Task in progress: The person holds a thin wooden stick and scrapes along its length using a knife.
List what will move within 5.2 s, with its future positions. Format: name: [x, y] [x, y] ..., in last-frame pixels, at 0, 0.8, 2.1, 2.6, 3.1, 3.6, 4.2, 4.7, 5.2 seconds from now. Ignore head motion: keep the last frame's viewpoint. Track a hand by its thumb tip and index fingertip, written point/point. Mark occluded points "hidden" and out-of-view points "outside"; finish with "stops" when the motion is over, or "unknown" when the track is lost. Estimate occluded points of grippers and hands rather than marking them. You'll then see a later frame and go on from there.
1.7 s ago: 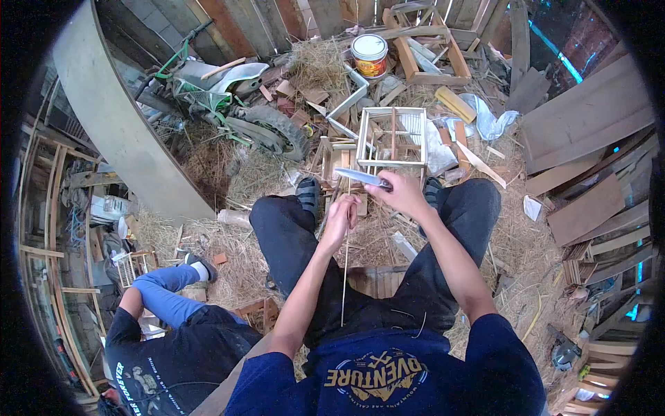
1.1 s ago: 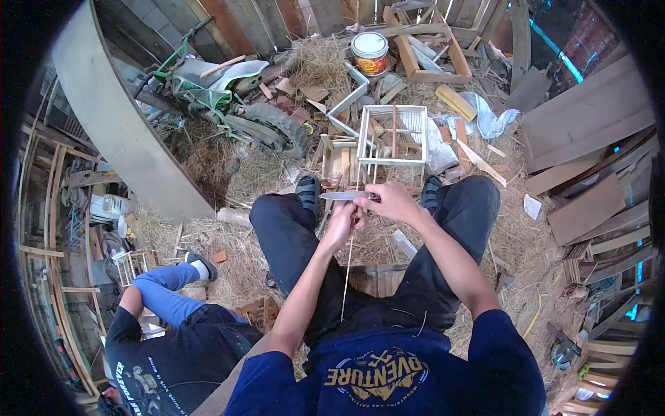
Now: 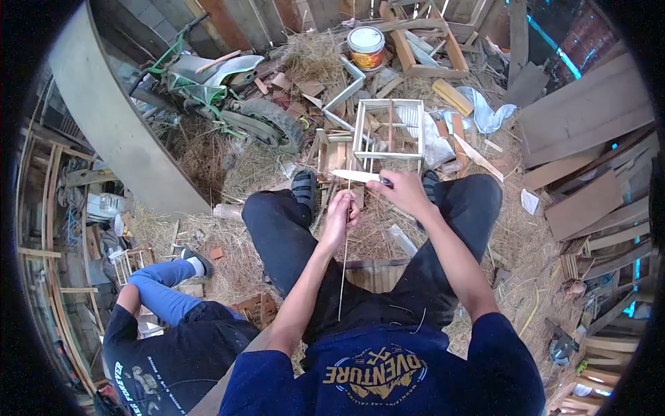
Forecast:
thin wooden stick: [346, 242] [345, 240] [345, 242] [349, 244] [345, 243] [352, 247] [362, 244] [296, 213] [276, 207]
knife with dark handle: [365, 177] [348, 196] [347, 192] [394, 142] [347, 193] [393, 142] [385, 162] [381, 154] [366, 166]
left hand: [347, 193]/[354, 199] [353, 197]/[354, 204] [349, 196]/[351, 207] [357, 202]/[363, 207] [352, 196]/[354, 207] [360, 208]/[366, 214] [372, 208]/[380, 208] [336, 189]/[355, 183] [341, 190]/[349, 179]
right hand: [368, 186]/[386, 186] [353, 203]/[370, 198] [353, 200]/[368, 196] [392, 149]/[399, 153] [353, 201]/[368, 198] [394, 148]/[402, 156] [375, 168]/[378, 172] [375, 169]/[378, 177] [362, 182]/[362, 191]

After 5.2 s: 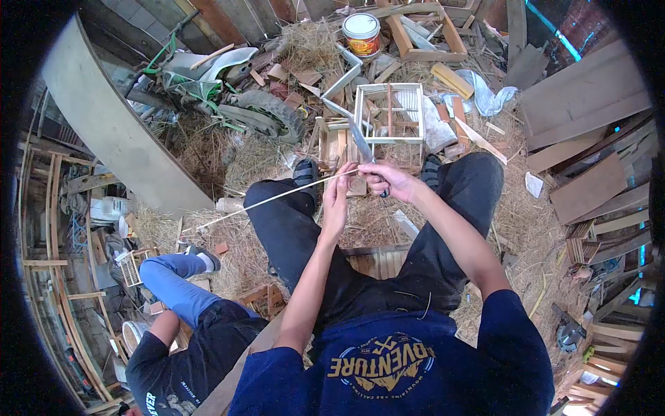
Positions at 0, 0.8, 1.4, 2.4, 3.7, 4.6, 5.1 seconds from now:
thin wooden stick: [276, 197] [324, 111] [338, 101] [353, 112] [361, 115] [369, 122] [349, 109]
knife with dark handle: [366, 151] [361, 151] [345, 175] [345, 182] [349, 181] [384, 138] [351, 160]
left hand: [341, 175]/[350, 165] [343, 178]/[350, 179] [349, 180]/[355, 183] [355, 185]/[355, 192] [350, 185]/[351, 193] [350, 190]/[359, 197] [348, 182]/[356, 183]
right hand: [363, 167]/[363, 176] [358, 162]/[360, 162] [350, 183]/[354, 171] [357, 184]/[363, 179] [358, 186]/[368, 174] [388, 146]/[401, 149] [359, 168]/[373, 165]

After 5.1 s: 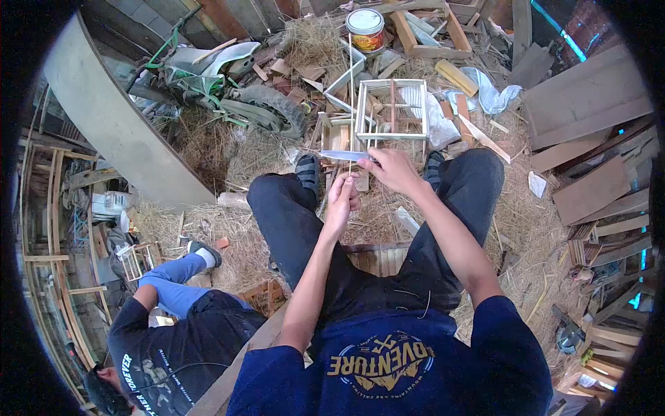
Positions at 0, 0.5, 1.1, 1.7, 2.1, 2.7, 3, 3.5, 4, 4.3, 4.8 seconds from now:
thin wooden stick: [351, 104] [349, 108] [366, 104] [364, 104] [358, 106] [377, 128] [368, 119] [359, 118] [370, 119] [371, 124] [363, 146]
knife with dark handle: [353, 156] [346, 174] [346, 184] [350, 174] [349, 168] [358, 160] [353, 160] [350, 178] [351, 184] [353, 185] [384, 132]
left hand: [350, 178]/[358, 179] [349, 180]/[353, 182] [353, 192]/[355, 184] [349, 181]/[351, 192] [350, 178]/[353, 187] [358, 196]/[365, 191] [358, 178]/[364, 178] [357, 186]/[359, 177] [354, 189]/[356, 173] [354, 188]/[356, 177] [349, 192]/[354, 182]
right hand: [361, 164]/[376, 162] [355, 180]/[368, 176] [354, 191]/[370, 180] [360, 181]/[374, 170] [364, 167]/[373, 158] [366, 166]/[382, 165] [360, 167]/[375, 166] [360, 184]/[368, 176] [359, 192]/[369, 179] [360, 192]/[375, 180] [388, 142]/[402, 143]

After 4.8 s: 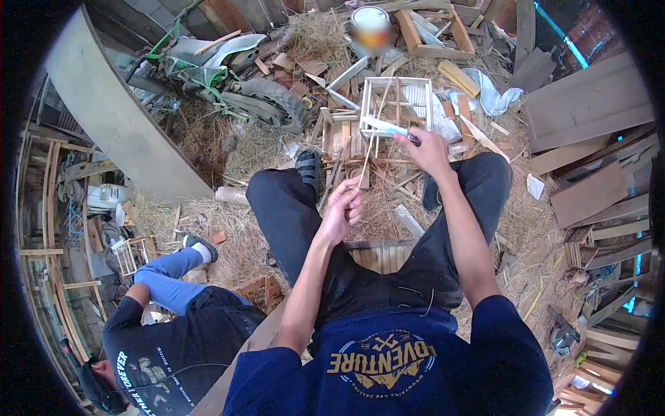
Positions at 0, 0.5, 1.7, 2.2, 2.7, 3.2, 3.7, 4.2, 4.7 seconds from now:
thin wooden stick: [371, 142] [381, 146] [369, 140] [353, 155] [358, 152] [364, 155] [363, 154] [362, 186] [362, 203]
knife with dark handle: [392, 129] [375, 145] [366, 159] [388, 138] [350, 177] [356, 181] [368, 161] [383, 137] [368, 151]
left hand: [356, 189]/[360, 178] [364, 193]/[370, 189] [358, 180]/[366, 171] [352, 177]/[353, 163] [356, 183]/[355, 166] [361, 187]/[361, 169] [361, 181]/[365, 167] [361, 180]/[370, 169] [353, 173]/[361, 161]
right hand: [396, 139]/[409, 141] [381, 153]/[386, 140] [376, 164]/[381, 150] [393, 147]/[399, 139] [358, 186]/[356, 172] [365, 188]/[375, 173] [375, 165]/[389, 159] [388, 146]/[398, 144] [374, 159]/[387, 158]

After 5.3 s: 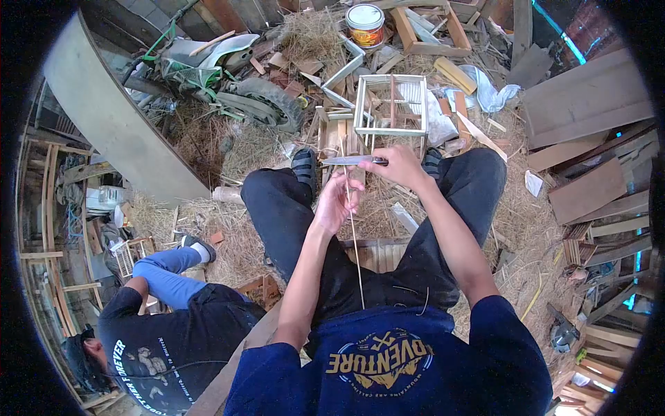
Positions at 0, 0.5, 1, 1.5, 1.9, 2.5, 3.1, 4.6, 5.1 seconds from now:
thin wooden stick: [352, 222] [355, 222] [355, 226] [360, 225] [356, 225] [362, 233] [361, 229] [346, 228] [343, 226]
knife with dark handle: [355, 160] [350, 169] [352, 168] [350, 173] [351, 172] [397, 111] [365, 139] [405, 104] [353, 145]
left hand: [344, 175]/[350, 167] [353, 177]/[361, 174] [354, 178]/[360, 179] [355, 179]/[363, 183] [354, 179]/[362, 184] [362, 193]/[366, 197] [361, 184]/[365, 188] [361, 181]/[364, 188] [346, 173]/[353, 168]
right hand: [362, 167]/[378, 163] [358, 176]/[370, 169] [360, 177]/[372, 169] [358, 180]/[374, 170] [359, 178]/[378, 170] [400, 123]/[410, 134] [366, 152]/[375, 148] [404, 119]/[410, 121] [361, 153]/[371, 152]

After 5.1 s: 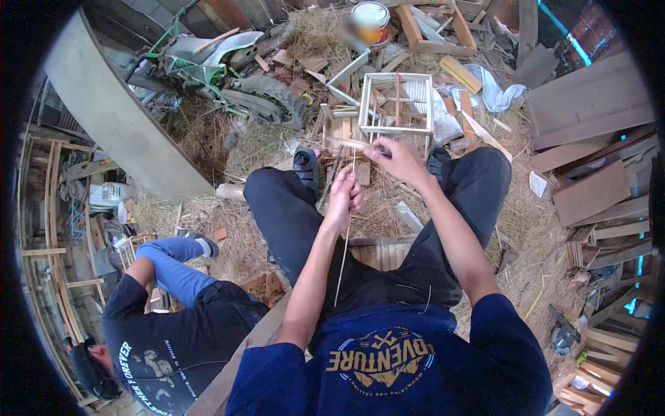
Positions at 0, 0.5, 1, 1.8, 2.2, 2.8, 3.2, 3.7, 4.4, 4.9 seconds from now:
knife with dark handle: [359, 146] [347, 170] [349, 177] [369, 153] [353, 162] [358, 174] [362, 175] [375, 149] [357, 153] [343, 167]
left hand: [352, 174]/[359, 168] [347, 175]/[350, 160] [349, 182]/[355, 165] [348, 175]/[356, 163] [357, 176]/[365, 169] [362, 180]/[368, 169] [366, 182]/[371, 171] [358, 179]/[365, 167] [351, 176]/[352, 163] [352, 174]/[355, 177]
right hand: [367, 154]/[377, 153] [357, 175]/[370, 172] [359, 184]/[373, 175] [378, 160]/[391, 159] [363, 168]/[381, 165] [367, 181]/[375, 174] [371, 183]/[383, 172] [381, 156]/[397, 151] [366, 164]/[380, 162] [354, 175]/[370, 172]

